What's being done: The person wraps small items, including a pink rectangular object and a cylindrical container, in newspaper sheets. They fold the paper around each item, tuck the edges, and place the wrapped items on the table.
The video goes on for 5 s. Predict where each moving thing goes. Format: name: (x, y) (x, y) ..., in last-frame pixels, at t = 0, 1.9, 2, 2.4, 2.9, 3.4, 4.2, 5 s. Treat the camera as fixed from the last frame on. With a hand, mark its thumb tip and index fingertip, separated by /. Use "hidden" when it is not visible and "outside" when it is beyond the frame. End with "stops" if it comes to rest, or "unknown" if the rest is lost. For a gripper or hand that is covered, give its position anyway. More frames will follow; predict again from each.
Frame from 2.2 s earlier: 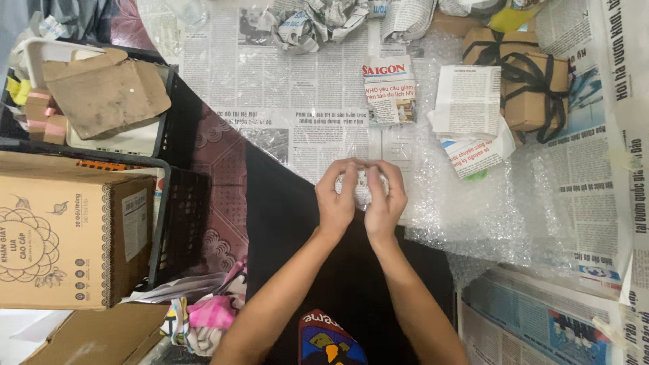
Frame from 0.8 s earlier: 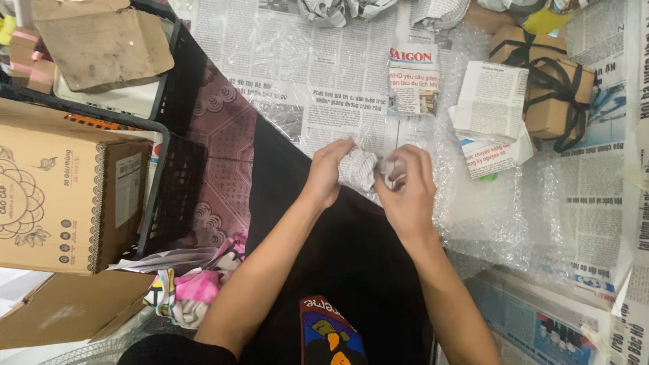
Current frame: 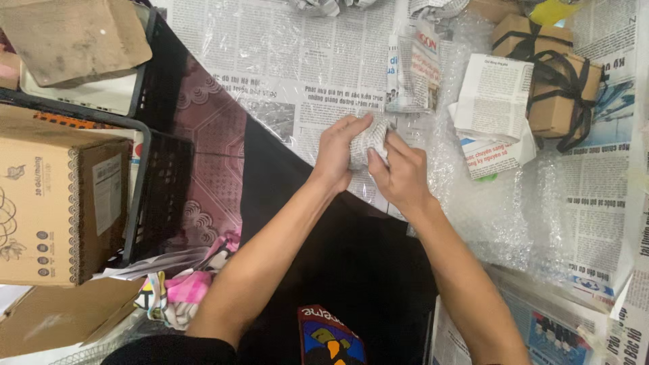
white and blue ceramic cup: hidden hidden hidden hidden hidden (324, 155) (316, 149) (341, 154)
newspaper sheet with red SAIGON masthead: (414, 71) (414, 71) (414, 71) (418, 83) (399, 129) (403, 145) (402, 142) (384, 141)
right hand: (369, 153)/(376, 147) (391, 110)/(416, 72) (393, 115)/(410, 84) (442, 109)/(449, 98) (434, 136)/(458, 118) (436, 154)/(450, 149) (425, 169)/(431, 165) (377, 175)/(384, 178)

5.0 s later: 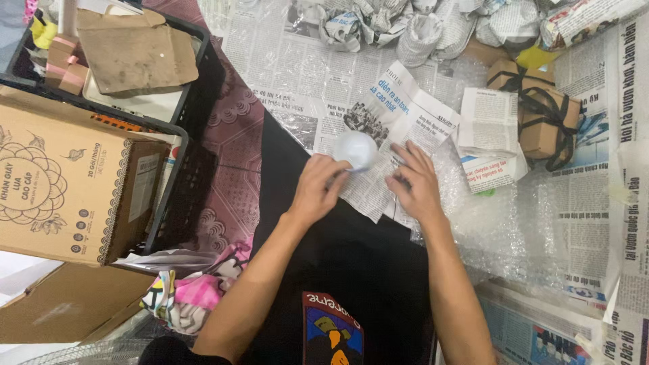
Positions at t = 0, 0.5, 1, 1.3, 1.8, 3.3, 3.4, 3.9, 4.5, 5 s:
white and blue ceramic cup: (355, 151) (372, 168) (378, 171) (379, 175) (374, 183) (382, 165) (390, 171) (380, 171) (369, 170) (368, 172)
newspaper sheet with red SAIGON masthead: (398, 130) (398, 130) (398, 130) (398, 130) (381, 133) (357, 135) (359, 150) (372, 159) (358, 166) (352, 179)
left hand: (347, 176)/(348, 167) (360, 190)/(367, 179) (365, 191)/(367, 177) (335, 184)/(314, 155) (325, 168)/(316, 156) (306, 146)/(319, 150) (313, 151)/(331, 157) (349, 196)/(352, 167) (356, 193)/(344, 183) (296, 156)/(333, 162)
right hand: (384, 178)/(390, 182) (394, 177)/(395, 156) (368, 196)/(384, 151) (369, 197)/(382, 152) (374, 206)/(366, 164) (377, 193)/(370, 148) (375, 193)/(374, 146) (372, 188)/(375, 150) (372, 164)/(368, 153) (366, 189)/(370, 154)

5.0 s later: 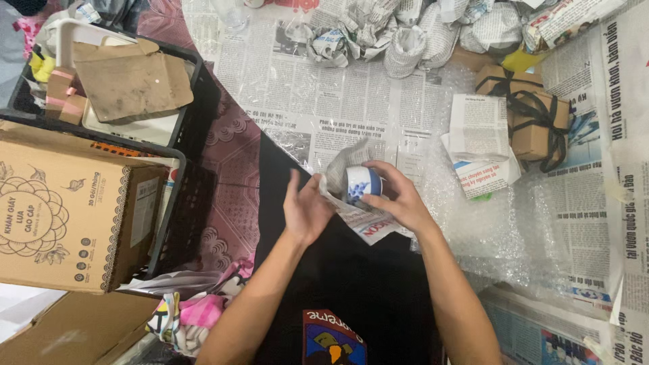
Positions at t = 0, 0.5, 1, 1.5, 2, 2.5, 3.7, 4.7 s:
white and blue ceramic cup: (363, 184) (360, 187) (359, 196) (341, 187) (353, 194) hidden hidden hidden
newspaper sheet with red SAIGON masthead: (347, 193) (352, 193) (361, 177) (346, 192) (349, 188) (349, 199) (366, 219) (366, 223)
left hand: (292, 172)/(329, 176) (318, 171)/(344, 158) (343, 191)/(355, 179) (322, 181)/(343, 178) (346, 193)/(354, 185) (351, 194)/(369, 191) (352, 197)/(376, 200) (366, 203)/(366, 199)
right hand: (362, 200)/(364, 166) (348, 199)/(377, 175) (345, 215)/(369, 180) (365, 214)/(372, 198) (382, 213)/(378, 199) (335, 224)/(340, 215) (382, 213)/(376, 203) (380, 217)/(378, 206)

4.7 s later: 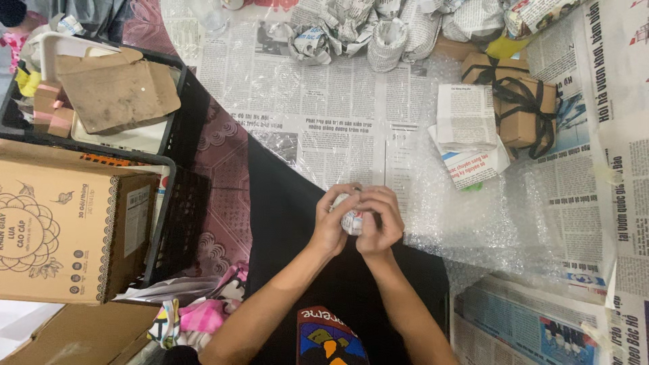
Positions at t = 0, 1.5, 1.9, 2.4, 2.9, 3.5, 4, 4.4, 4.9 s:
newspaper sheet with red SAIGON masthead: (352, 217) (347, 214) (343, 213) (356, 221) (351, 227) (343, 214) (321, 198) (293, 154) (292, 120)
folded newspaper sheet with black text: (465, 116) (465, 116) (460, 119) (444, 141) (400, 164) (377, 162) (373, 154) (365, 166) (345, 160)
left hand: (353, 197)/(353, 193) (356, 207)/(360, 205) (350, 201)/(358, 200) (358, 215)/(370, 209) (352, 210)/(367, 203) (352, 206)/(364, 188) (327, 191)/(344, 164) (304, 141)/(288, 134) (318, 128)/(295, 105)
right hand: (365, 211)/(363, 199) (470, 149)/(477, 135) (491, 133)/(493, 123) (469, 148)/(483, 142) (389, 190)/(396, 186) (386, 175)/(392, 168) (423, 151)/(417, 154) (420, 147)/(426, 137) (330, 186)/(330, 157)

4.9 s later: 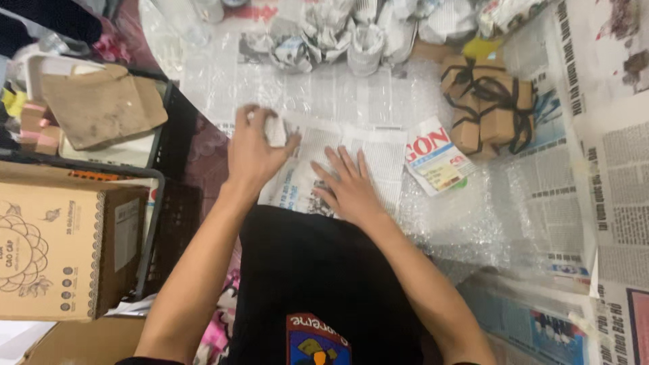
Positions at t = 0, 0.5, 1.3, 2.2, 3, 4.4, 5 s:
newspaper sheet with red SAIGON masthead: (274, 132) (343, 188) (350, 191) (357, 181) (347, 185) hidden (317, 199)
folded newspaper sheet with black text: (330, 167) (348, 159) (322, 167) (334, 169) (324, 183) (326, 191) (334, 178)
left hand: (299, 138)/(276, 117) (340, 170)/(341, 166) (334, 163)/(342, 152) (330, 176)/(329, 159) (276, 190)/(305, 179) (320, 206)/(315, 185) (303, 189)/(318, 181)
right hand: (317, 194)/(315, 166) (330, 213)/(350, 163) (343, 197)/(350, 174) (345, 188)/(352, 165) (330, 191)/(343, 170) (310, 228)/(324, 180) (352, 214)/(358, 199)

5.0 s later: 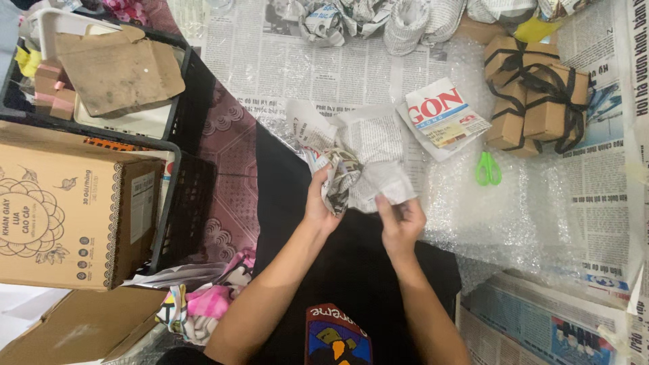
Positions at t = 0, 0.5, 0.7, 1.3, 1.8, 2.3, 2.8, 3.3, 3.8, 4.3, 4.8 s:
newspaper sheet with red SAIGON masthead: (340, 177) (346, 178) (357, 184) (366, 182) (385, 178) (368, 180) (370, 182) hidden hidden hidden hidden
folded newspaper sheet with black text: (360, 157) (346, 159) (356, 162) (362, 168) (380, 164) (363, 165) (364, 164) (381, 172) (369, 185) (367, 187) (364, 191)
left hand: (326, 166)/(342, 159) (334, 173)/(352, 170) (349, 185)/(363, 177) (359, 188)/(354, 163) (367, 204)/(367, 171) (359, 195)/(356, 158) (364, 201)/(367, 175) (358, 191)/(373, 169) (375, 208)/(371, 165) (363, 189)/(364, 165) (357, 185)/(366, 166)
right hand: (378, 197)/(386, 182) (361, 204)/(376, 176) (359, 200)/(379, 167) (377, 194)/(385, 169) (394, 191)/(393, 175) (377, 192)/(390, 169) (376, 191)/(388, 163) (387, 191)/(395, 163) (380, 200)/(384, 171) (376, 195)/(386, 171) (378, 186)/(373, 166)

